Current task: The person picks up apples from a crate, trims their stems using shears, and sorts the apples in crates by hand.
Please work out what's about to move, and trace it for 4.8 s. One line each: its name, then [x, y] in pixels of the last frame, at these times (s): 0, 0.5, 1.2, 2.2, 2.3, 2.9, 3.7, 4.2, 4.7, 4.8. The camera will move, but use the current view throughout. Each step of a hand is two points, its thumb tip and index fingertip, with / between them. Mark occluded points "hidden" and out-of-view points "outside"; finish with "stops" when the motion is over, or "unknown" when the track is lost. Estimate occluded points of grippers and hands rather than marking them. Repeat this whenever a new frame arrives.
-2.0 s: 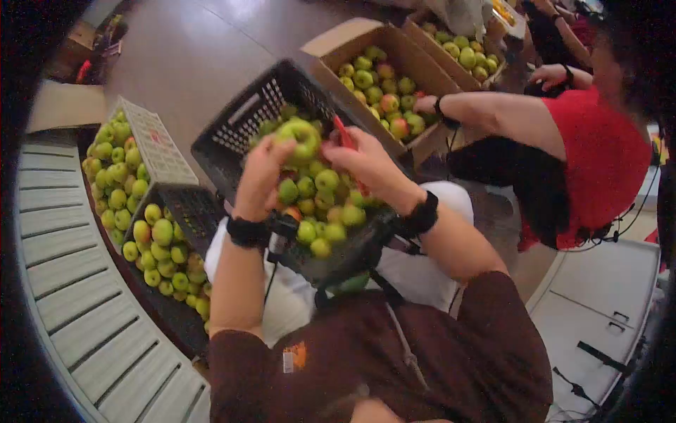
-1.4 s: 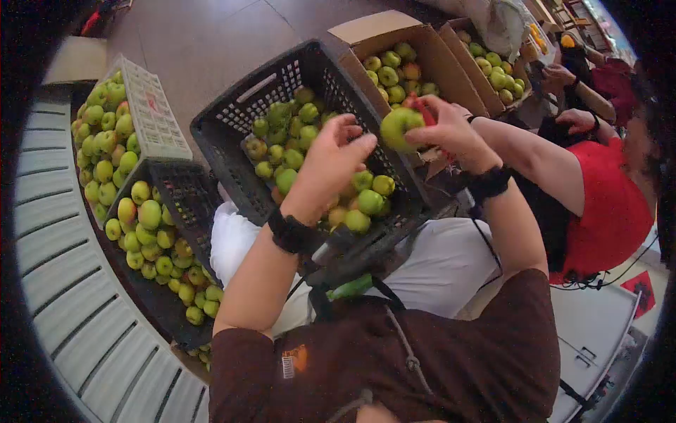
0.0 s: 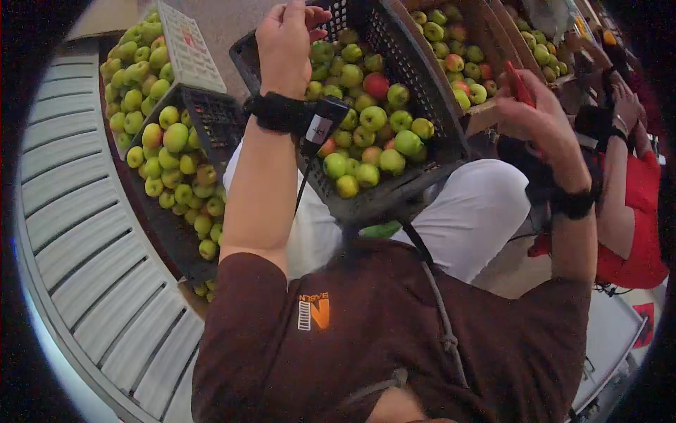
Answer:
red-handled shears: [520, 89] [470, 100] [492, 97] [426, 115] [420, 118] [411, 111] [416, 95] [415, 100] [500, 96] [508, 75]
green apple: [408, 143] [408, 143] [409, 141] [404, 131] [399, 133] [388, 130] [372, 112] [397, 126] [479, 102] [492, 82]
left hand: [295, 0]/[309, 10] [317, 55]/[312, 52] [416, 152]/[400, 127] [405, 159]/[400, 100] [398, 163]/[398, 102] [393, 158]/[386, 106] [384, 138]/[371, 88] [403, 156]/[394, 95] [375, 99]/[363, 66] [361, 83]/[349, 55]
right hand: [500, 98]/[499, 81] [451, 96]/[448, 87] [476, 95]/[478, 84] [414, 134]/[417, 106] [409, 136]/[412, 111] [404, 131]/[401, 112] [400, 109]/[403, 88] [411, 129]/[404, 109] [483, 107]/[485, 88] [494, 83]/[501, 79]

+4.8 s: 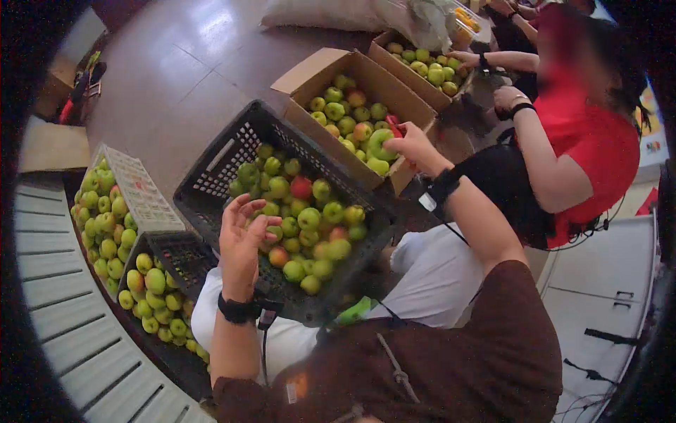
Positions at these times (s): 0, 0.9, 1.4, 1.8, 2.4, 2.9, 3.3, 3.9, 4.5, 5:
red-handled shears: [395, 128] [367, 130] [338, 162] [304, 219] [282, 227] [292, 231] [258, 211] [287, 197] [284, 100] [265, 100]
green apple: [382, 145] [358, 143] [361, 146] [361, 146] [361, 146] [361, 146] [361, 146] [361, 146] hidden hidden
left hand: [262, 218]/[249, 195] [200, 208]/[195, 196] [225, 215]/[223, 206] [240, 209]/[246, 207] [288, 225]/[296, 215] [262, 211]/[273, 211] [239, 200]/[251, 199] [242, 207]/[244, 198] [200, 210]/[211, 201] [194, 220]/[203, 211]
right hand: [385, 144]/[393, 133] [358, 137]/[373, 130] [333, 184]/[339, 184] [315, 250]/[320, 219] [286, 246]/[283, 223] [285, 265]/[277, 262] [283, 238]/[292, 195] [293, 227]/[290, 200] [272, 109]/[285, 98] [251, 102]/[256, 89]

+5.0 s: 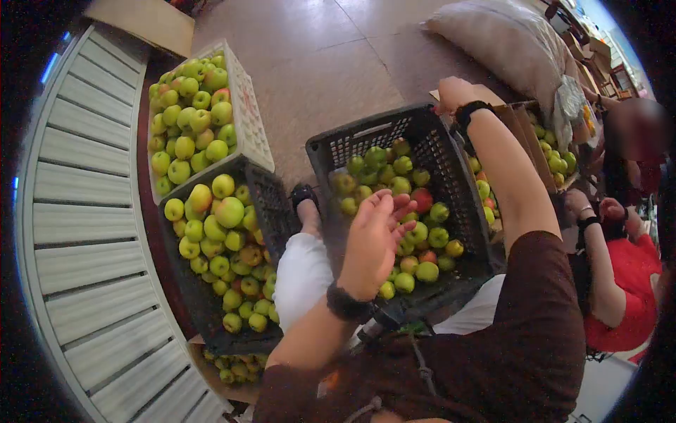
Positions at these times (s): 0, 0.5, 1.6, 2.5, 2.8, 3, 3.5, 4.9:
bright green apple: hidden [255, 304] hidden [407, 240] [418, 237] [421, 235] [407, 233] [392, 253]
left hand: [382, 198]/[393, 193] [369, 192]/[378, 190] [280, 278]/[274, 266] [397, 252]/[425, 245] [411, 249]/[418, 246] [412, 250]/[413, 244] [412, 246]/[402, 227] [351, 218]/[363, 221]
right hand: [440, 106]/[449, 98] [410, 106]/[432, 84] [395, 297]/[401, 296] [425, 276]/[431, 258] [420, 275]/[435, 240] [434, 266]/[429, 244] [419, 257]/[413, 242] [389, 310]/[395, 305]

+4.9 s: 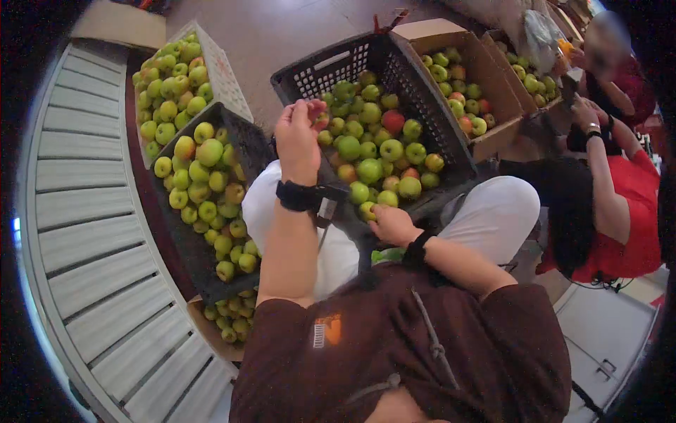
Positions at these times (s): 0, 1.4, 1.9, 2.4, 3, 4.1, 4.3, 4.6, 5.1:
yellow-green apple: hidden hidden hidden [230, 227] [430, 145] [402, 164] hidden hidden hidden
left hand: [299, 102]/[311, 104] [271, 216]/[260, 207] [266, 215]/[258, 200] [245, 239]/[230, 208] [254, 198]/[241, 180] [236, 247]/[230, 238] [250, 261]/[243, 255] [249, 261]/[240, 255] [285, 275]/[270, 222]
right hand: [369, 220]/[376, 216] [369, 220]/[379, 220] [372, 222]/[377, 222] [364, 200]/[368, 199] [427, 135]/[425, 145] [399, 165]/[407, 151] [391, 186]/[395, 170] [383, 202]/[384, 186] [348, 200]/[334, 197]

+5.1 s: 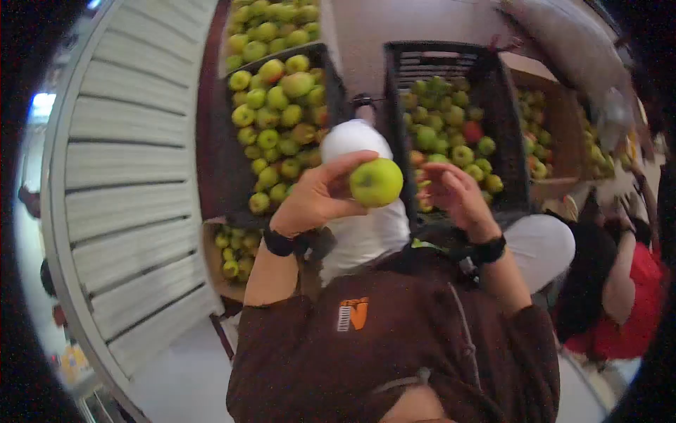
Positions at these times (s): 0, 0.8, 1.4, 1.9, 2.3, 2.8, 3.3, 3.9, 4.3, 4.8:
green apple with a dark spot: [376, 182] [462, 193] [457, 172] hidden hidden hidden hidden hidden hidden hidden
yellow-green apple: [259, 202] [259, 202] [259, 202] [259, 202] [259, 202] [261, 192] [264, 181] [468, 161] [478, 189] [467, 178]
left hand: [365, 214]/[374, 157] [458, 166]/[454, 165] [441, 62]/[439, 85] [441, 65]/[445, 78] [284, 92]/[285, 94] [282, 195]/[279, 183] [262, 189]/[260, 170] [461, 138]/[472, 146] [486, 196]/[482, 184] [476, 164]/[475, 169]
right hand: [442, 172]/[425, 166] [469, 190]/[458, 186] [454, 177]/[457, 160] [442, 189]/[445, 175] [430, 206]/[434, 204] [428, 204]/[437, 203] [427, 204]/[437, 202] [483, 177]/[482, 152] [478, 183]/[470, 185] [474, 164]/[471, 162]

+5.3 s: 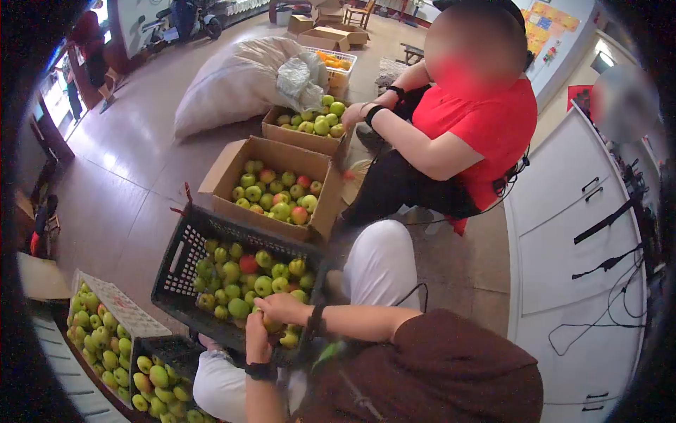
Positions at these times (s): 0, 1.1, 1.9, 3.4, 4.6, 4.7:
yellow-green apple: [268, 318] [277, 285] [283, 288] hidden hidden hidden
left hand: [258, 310]/[267, 311] [256, 301]/[247, 296] [253, 307]/[252, 302] [227, 316]/[226, 309] outside outside
right hand: [262, 309]/[262, 306] [279, 294]/[272, 272] [294, 301]/[288, 294] [282, 338]/[287, 329] unknown

